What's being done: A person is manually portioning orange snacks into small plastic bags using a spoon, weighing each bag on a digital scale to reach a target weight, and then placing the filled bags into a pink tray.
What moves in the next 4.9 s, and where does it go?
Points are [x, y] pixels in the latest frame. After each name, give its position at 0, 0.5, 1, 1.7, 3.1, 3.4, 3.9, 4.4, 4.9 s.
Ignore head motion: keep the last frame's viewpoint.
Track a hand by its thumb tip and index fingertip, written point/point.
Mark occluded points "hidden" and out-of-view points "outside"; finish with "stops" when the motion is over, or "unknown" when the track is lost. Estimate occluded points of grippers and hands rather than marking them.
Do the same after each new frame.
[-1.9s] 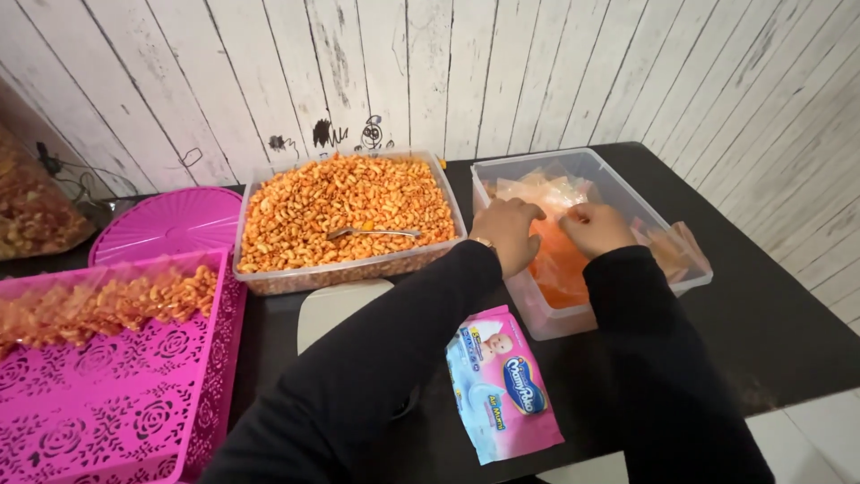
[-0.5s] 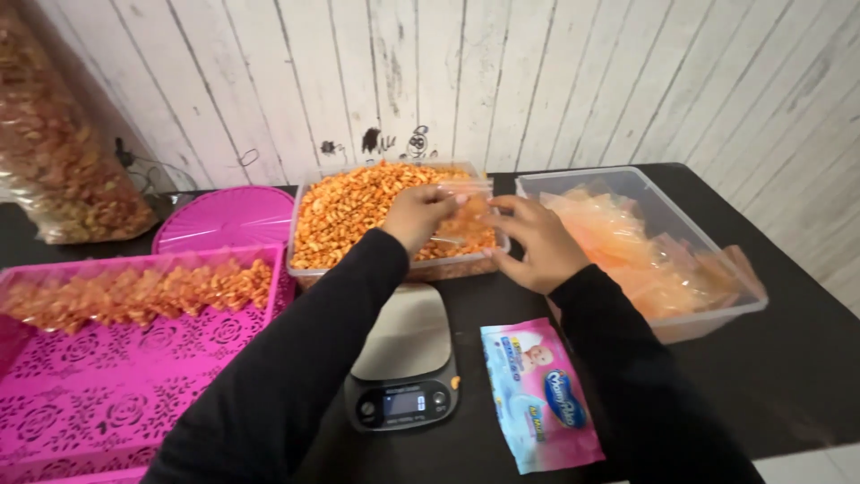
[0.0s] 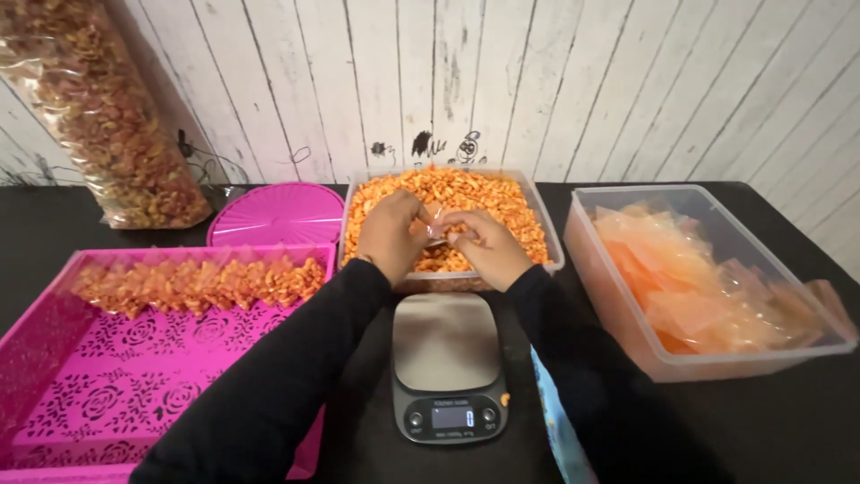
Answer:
small clear plastic bag: [437, 231] [429, 232] [430, 221] [434, 248] [409, 231] [407, 231] stops
metal spoon: [503, 250] [503, 250] hidden hidden [489, 206] [467, 227] [472, 226] [451, 240] [460, 221]
left hand: [437, 229]/[424, 223] [421, 238]/[413, 238] [407, 219]/[404, 201] [434, 269]/[438, 218] [418, 246]/[403, 209] [415, 244]/[400, 209] [413, 243]/[397, 205] [413, 241]/[395, 205] [413, 242]/[392, 210]
right hand: [451, 235]/[440, 221] [439, 238]/[433, 224] [444, 237]/[452, 201] [442, 256]/[440, 225] [507, 191]/[503, 193] [491, 208]/[489, 215] [489, 208]/[487, 215] [480, 229]/[470, 232] [500, 218]/[492, 218]

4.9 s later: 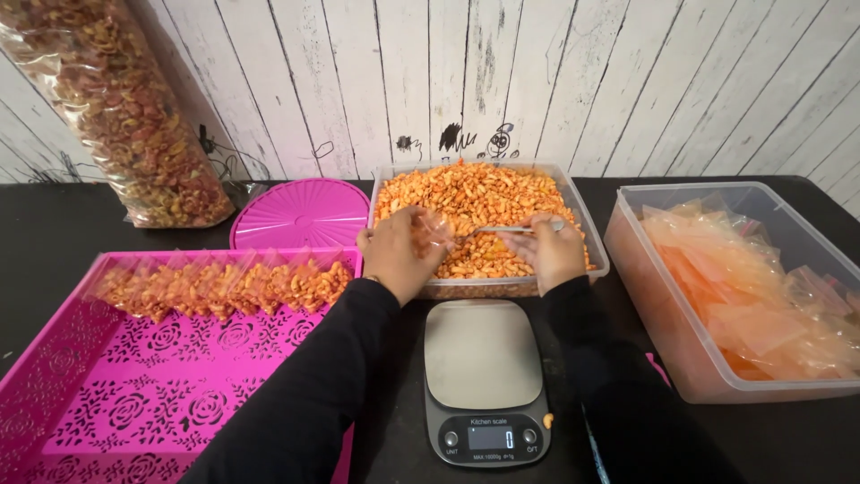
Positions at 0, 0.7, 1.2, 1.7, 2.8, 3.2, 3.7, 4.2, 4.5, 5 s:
small clear plastic bag: [431, 234] [430, 228] [412, 219] [417, 217] [420, 223] [418, 224] [426, 226] [425, 225] [421, 224] [433, 226]
metal spoon: [497, 230] [471, 219] [533, 209] [497, 218] [486, 242] [486, 238] [504, 211] [467, 220] [490, 203] [502, 200]
left hand: [443, 250]/[421, 216] [447, 242]/[419, 219] [433, 216]/[401, 191] [439, 225]/[404, 193] [444, 230]/[412, 201] [441, 228]/[409, 200] [448, 235]/[415, 204] [448, 235]/[414, 207] [444, 231]/[409, 202] [444, 245]/[418, 206]
right hand: [537, 224]/[529, 224] [503, 224]/[493, 228] [550, 202]/[546, 207] [541, 209]/[525, 215] [510, 229]/[503, 233] [511, 228]/[505, 231] [542, 207]/[534, 211] [485, 230]/[480, 232] [514, 213]/[505, 218] [539, 200]/[528, 208]

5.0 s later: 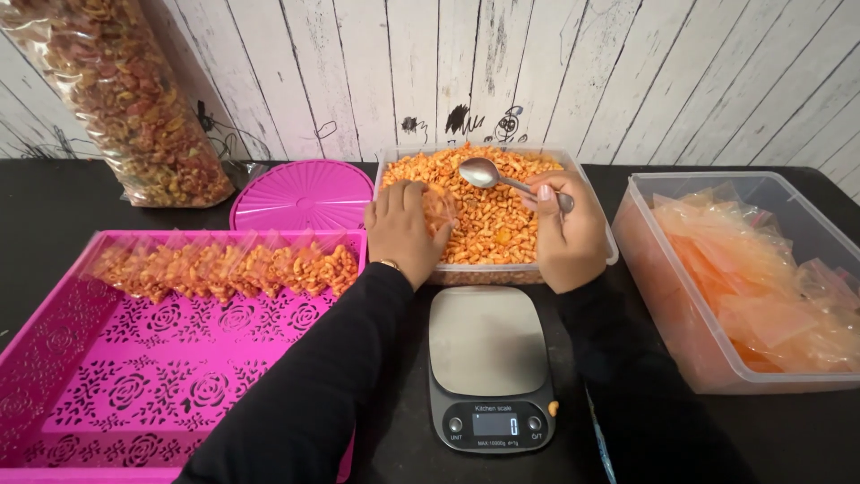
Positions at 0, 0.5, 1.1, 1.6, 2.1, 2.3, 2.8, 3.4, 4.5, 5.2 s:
small clear plastic bag: [438, 211] [428, 205] [414, 195] [427, 206] [429, 207] [427, 207] [427, 207] [435, 217] [446, 229] [412, 208]
metal spoon: [513, 184] [502, 207] [512, 204] [535, 202] [499, 227] [484, 232] [502, 210] [486, 203] [482, 219] [471, 237]
left hand: [449, 230]/[423, 189] [448, 216]/[415, 174] [437, 196]/[396, 162] [447, 213]/[415, 178] [448, 216]/[414, 174] [448, 214]/[413, 172] [452, 216]/[416, 178] [454, 225]/[425, 184] [468, 233]/[446, 202] [435, 213]/[406, 185]
right hand: [552, 184]/[539, 193] [527, 193]/[520, 203] [533, 198]/[526, 205] [548, 196]/[550, 202] [529, 214]/[520, 219] [511, 218]/[502, 223] [542, 204]/[534, 207] [525, 201]/[514, 208] [507, 207]/[499, 218] [493, 222]/[487, 228]

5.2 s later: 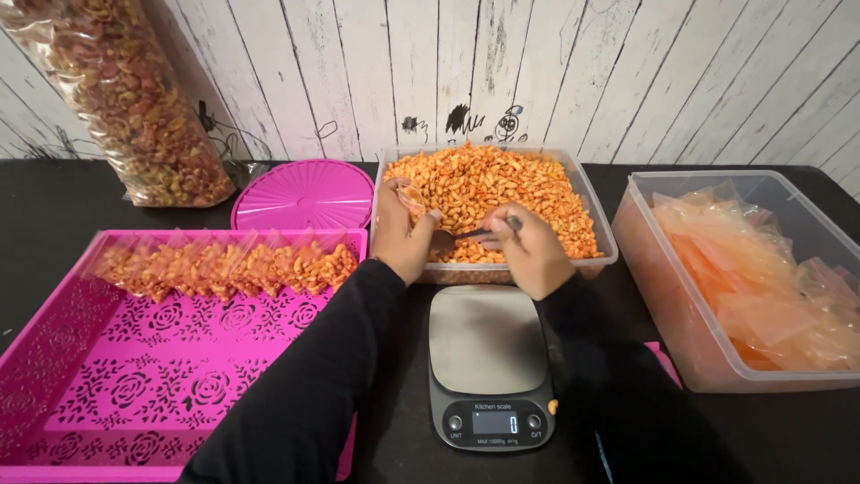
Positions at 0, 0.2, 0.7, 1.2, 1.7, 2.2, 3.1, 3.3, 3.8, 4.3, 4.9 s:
small clear plastic bag: [413, 206] [415, 203] [422, 206] [426, 206] [424, 205] [416, 201] [433, 212] [426, 206] [414, 195] [416, 202] [418, 201]
metal spoon: [472, 234] [485, 222] [519, 231] [528, 204] [482, 237] [498, 223] [484, 198] [504, 183] [474, 233] [514, 205] [493, 229]
left hand: [435, 211]/[406, 182] [436, 210]/[407, 183] [449, 213]/[413, 186] [455, 213]/[417, 189] [454, 208]/[413, 186] [444, 201]/[401, 179] [458, 227]/[425, 196] [454, 216]/[417, 189] [441, 200]/[399, 173] [447, 204]/[402, 182] [443, 207]/[403, 180]
right hand: [493, 219]/[487, 225] [508, 211]/[502, 214] [546, 211]/[540, 212] [555, 191]/[546, 200] [511, 216]/[500, 225] [538, 211]/[531, 213] [512, 213]/[501, 215] [540, 200]/[527, 206] [506, 214]/[495, 219] [542, 198]/[532, 203] [525, 212]/[516, 215]

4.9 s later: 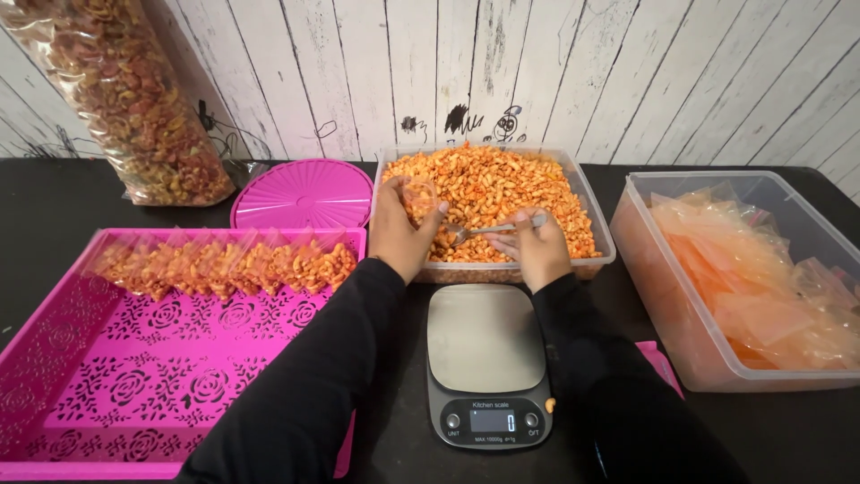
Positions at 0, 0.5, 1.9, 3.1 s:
small clear plastic bag: [419, 200] [433, 211] [429, 215] [477, 254]
metal spoon: [493, 229] [521, 193] [492, 208] [479, 216]
left hand: [444, 206]/[404, 179] [458, 226]/[422, 190] [442, 214]/[443, 200] [472, 242]/[467, 241]
right hand: [525, 211]/[517, 215] [573, 186]/[564, 191] [521, 225]/[509, 217] [493, 234]/[485, 229]

